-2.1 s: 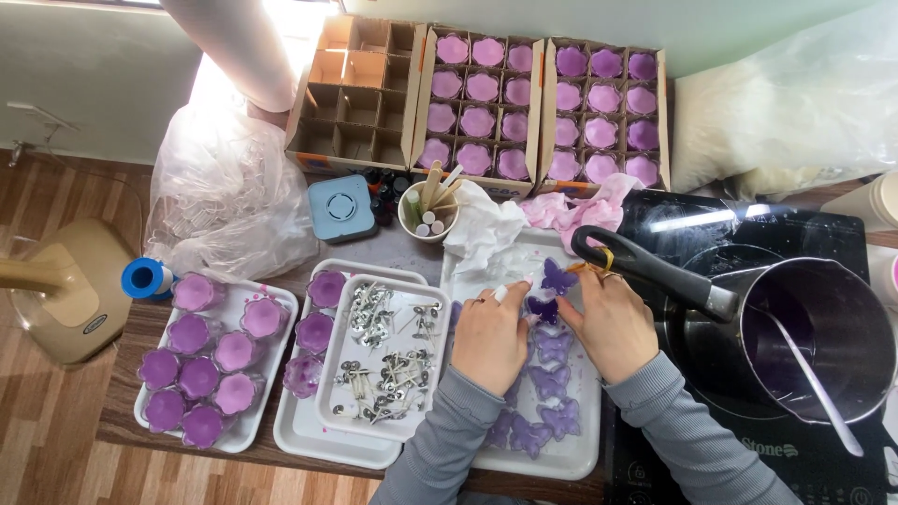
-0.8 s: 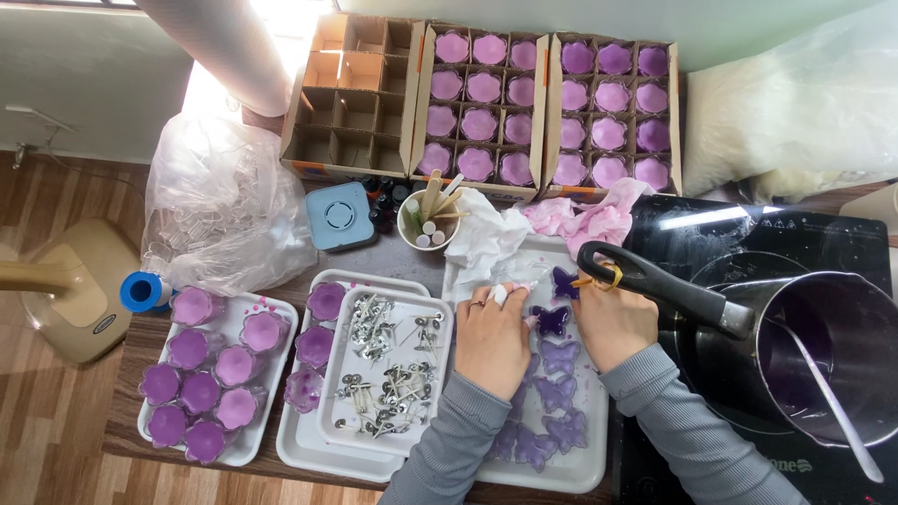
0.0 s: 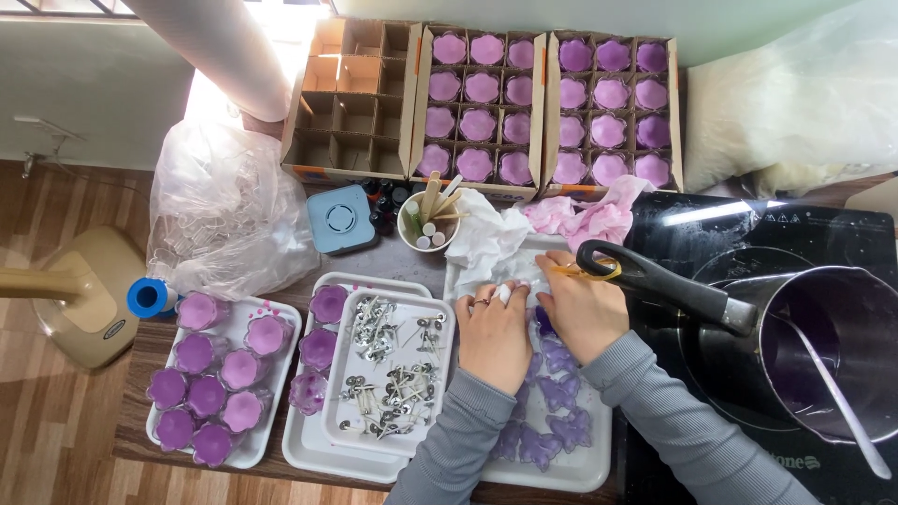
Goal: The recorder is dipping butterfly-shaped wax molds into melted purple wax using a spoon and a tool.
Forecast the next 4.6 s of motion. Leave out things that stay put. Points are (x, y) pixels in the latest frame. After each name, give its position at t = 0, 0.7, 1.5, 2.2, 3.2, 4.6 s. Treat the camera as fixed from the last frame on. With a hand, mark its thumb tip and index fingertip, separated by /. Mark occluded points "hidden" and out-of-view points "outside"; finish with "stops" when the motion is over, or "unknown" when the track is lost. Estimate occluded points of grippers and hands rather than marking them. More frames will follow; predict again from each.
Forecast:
long metal spoon: (833, 390) (833, 390) (833, 390) (833, 390) (860, 373) (834, 357)
butterfly-shaped glass mold: hidden hidden (548, 374) (710, 446) (764, 438) (785, 416)
left hand: (522, 314)/(521, 287) (527, 321)/(521, 289) (543, 406)/(525, 338) (713, 483)/(691, 410) (761, 469)/(742, 397) (774, 448)/(755, 373)
right hand: (540, 299)/(542, 259) (540, 294)/(554, 263) (568, 400)/(572, 355) (767, 500)/(785, 457) outside outside

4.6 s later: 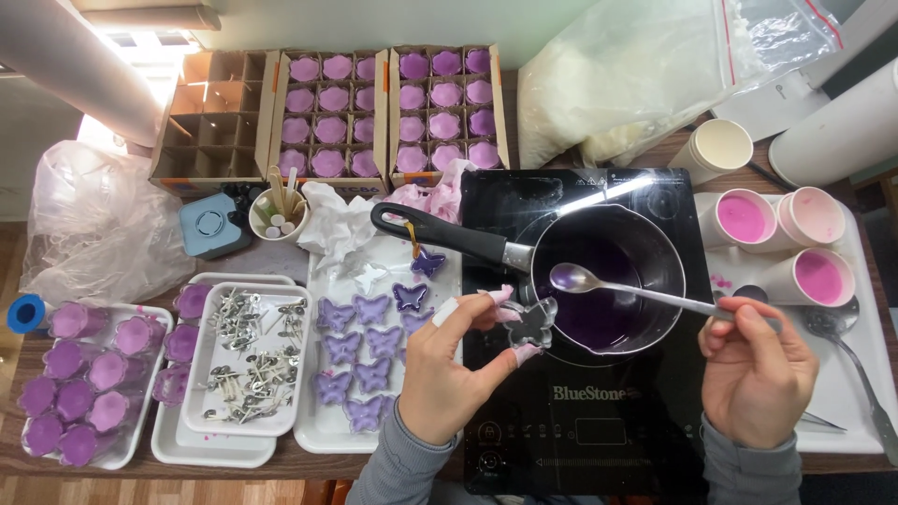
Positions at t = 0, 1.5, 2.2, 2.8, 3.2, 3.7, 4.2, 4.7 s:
long metal spoon: (648, 295) (682, 288) (638, 320) (696, 289) (703, 313) (712, 333) (672, 280) (627, 316)
butterfly-shaped glass mold: (530, 321) (540, 304) (522, 305) (550, 305) (560, 305) (557, 305) (551, 305) (529, 301)
left hand: (527, 349)/(505, 289) (540, 334)/(517, 279) (524, 335)/(499, 279) (553, 339)/(527, 278) (568, 335)/(545, 270) (563, 335)/(540, 272) (554, 338)/(528, 276) (530, 331)/(507, 273)
right hand: (750, 313)/(730, 309) (776, 307)/(748, 302) (706, 319)/(685, 312) (803, 313)/(778, 315) (820, 333)/(794, 335) (831, 367)/(804, 367) (742, 297)/(728, 291) (691, 314)/(675, 307)

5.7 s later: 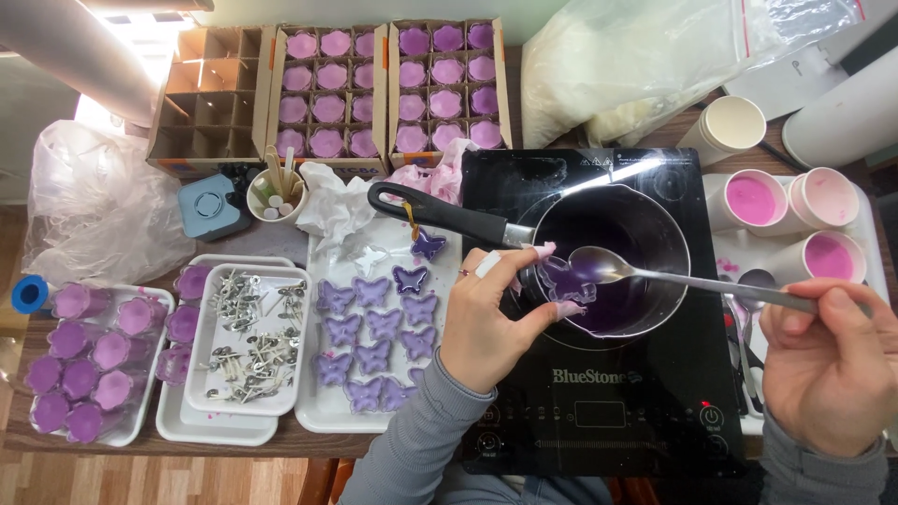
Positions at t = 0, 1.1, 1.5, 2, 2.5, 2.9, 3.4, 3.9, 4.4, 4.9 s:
long metal spoon: (709, 285) (676, 263) (630, 295) (650, 283) (716, 269) (715, 308) (712, 275) (647, 278) (648, 294) (706, 262)
butterfly-shaped glass mold: (564, 282) (553, 281) (544, 279) (545, 282) (564, 282) (565, 284) (556, 281) (539, 277) (536, 276) (558, 281)
left hand: (572, 311)/(549, 250) (551, 313)/(532, 253) (544, 311)/(522, 252) (549, 316)/(521, 255) (567, 314)/(545, 252) (573, 315)/(551, 253) (560, 314)/(535, 252) (544, 310)/(517, 251) (541, 309)/(511, 250) (560, 315)/(538, 254)
right hand: (835, 306)/(805, 312) (752, 277)/(736, 273) (697, 292)/(681, 289) (740, 288)/(712, 289) (845, 288)/(811, 297) (841, 331)/(813, 334) (843, 293)/(808, 291) (710, 285)/(696, 278) (731, 292)/(704, 294) (833, 288)/(803, 293)

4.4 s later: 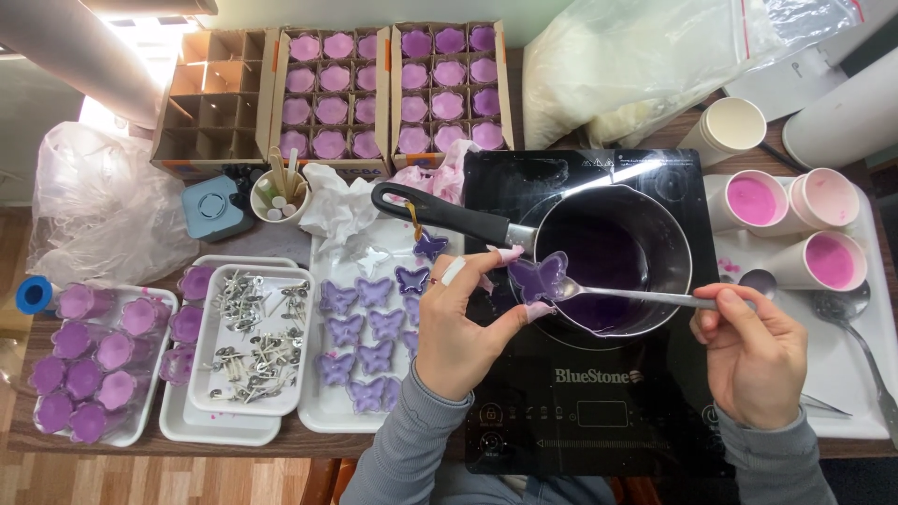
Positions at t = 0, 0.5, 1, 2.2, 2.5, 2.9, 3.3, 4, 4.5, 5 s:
long metal spoon: (648, 296) (706, 264) (718, 314) (640, 288) (662, 274) (720, 269) (721, 316) (675, 250) (637, 287) (678, 257)
butterfly-shaped glass mold: (537, 278) (559, 283) (567, 286) (543, 275) (549, 279) (569, 282) (569, 284) (546, 272) (536, 272) (552, 278)
left hand: (543, 311)/(513, 253) (561, 317)/(539, 256) (570, 316)/(550, 254) (547, 310)/(517, 250) (553, 312)/(524, 251) (572, 315)/(549, 253) (575, 314)/(554, 250) (551, 306)/(521, 246) (541, 305)/(511, 247) (555, 311)/(528, 249)
right hand: (731, 294)/(705, 296) (832, 290)/(803, 295) (852, 333)/(817, 338) (727, 288)/(700, 286) (764, 287)/(738, 289) (847, 288)/(819, 295) (856, 339)/(812, 336) (741, 259)/(724, 257) (718, 275)/(696, 273) (789, 270)/(762, 275)

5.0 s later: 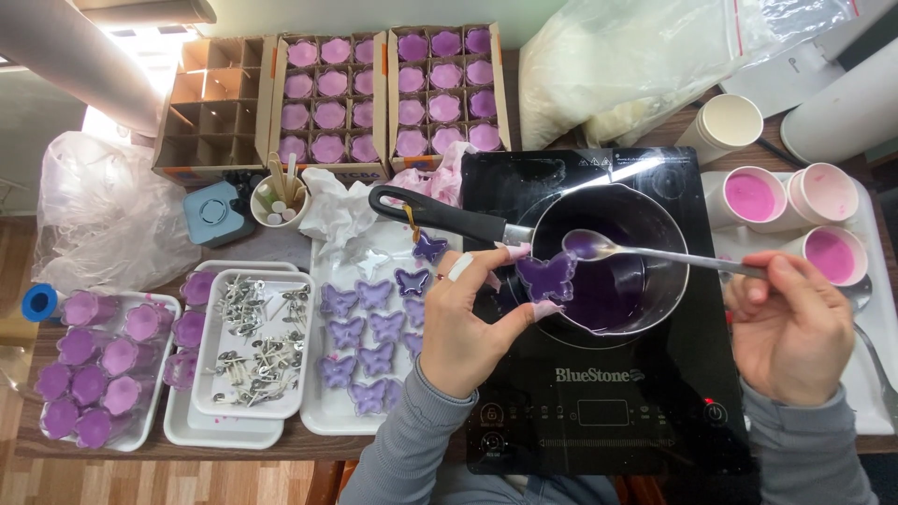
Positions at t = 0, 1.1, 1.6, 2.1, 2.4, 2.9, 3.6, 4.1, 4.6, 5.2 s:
long metal spoon: (673, 255) (682, 324) (680, 251) (628, 287) (645, 274) (697, 247) (709, 305) (710, 249) (657, 257) (639, 277)
butterfly-shaped glass mold: (546, 278) (564, 281) (535, 273) (529, 273) (529, 273) (551, 276) (558, 279) (557, 273) (555, 276) (536, 269)
left hand: (549, 311)/(521, 250) (568, 312)/(544, 249) (540, 307)/(511, 249) (534, 306)/(504, 250) (534, 308)/(504, 249) (554, 308)/(530, 249) (564, 309)/(540, 248) (561, 308)/(536, 248) (558, 310)/(533, 249) (539, 304)/(509, 244)
right hand: (784, 267)/(757, 272) (838, 376)/(809, 354) (757, 262)/(736, 262) (699, 275)/(680, 274) (735, 271)/(706, 273) (822, 257)/(792, 267) (841, 332)/(810, 326) (834, 269)/(805, 278) (714, 259)/(701, 254) (725, 271)/(700, 273)

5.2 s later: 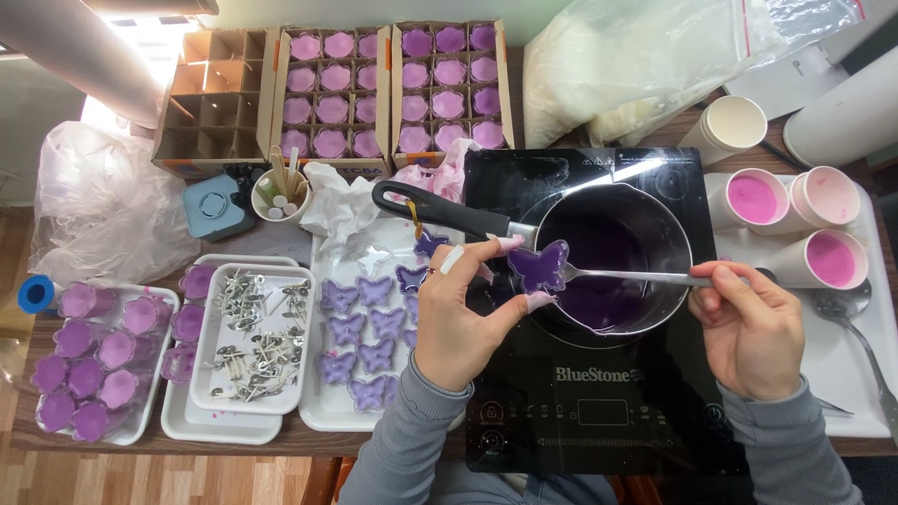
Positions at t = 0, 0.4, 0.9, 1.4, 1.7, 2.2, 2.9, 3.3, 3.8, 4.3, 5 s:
long metal spoon: (640, 276) (683, 249) (702, 277) (717, 297) (684, 269) (663, 283) (635, 289) stops
butterfly-shaped glass mold: (539, 267) (548, 269) (563, 273) (560, 273) (550, 275) (540, 281) (491, 305) (451, 314) (391, 319) (378, 294) (399, 232)
left hand: (542, 301)/(512, 241) (553, 302)/(525, 243) (571, 303)/(548, 241) (566, 303)/(542, 242) (554, 306)/(529, 246) (543, 314)/(517, 252) (492, 341)/(469, 283) (450, 347)/(423, 292) (393, 350)/(373, 295) (375, 323)/(354, 272) (371, 273)/(346, 243)
right hand: (727, 271)/(701, 273) (798, 264)/(773, 270) (824, 285)/(792, 293) (859, 334)/(824, 326) (809, 299)/(781, 304) (707, 304)/(707, 302) (664, 326)/(675, 320) (511, 362)/(511, 328) (412, 349)/(404, 295) (395, 322)/(393, 278) (400, 251)/(413, 218)

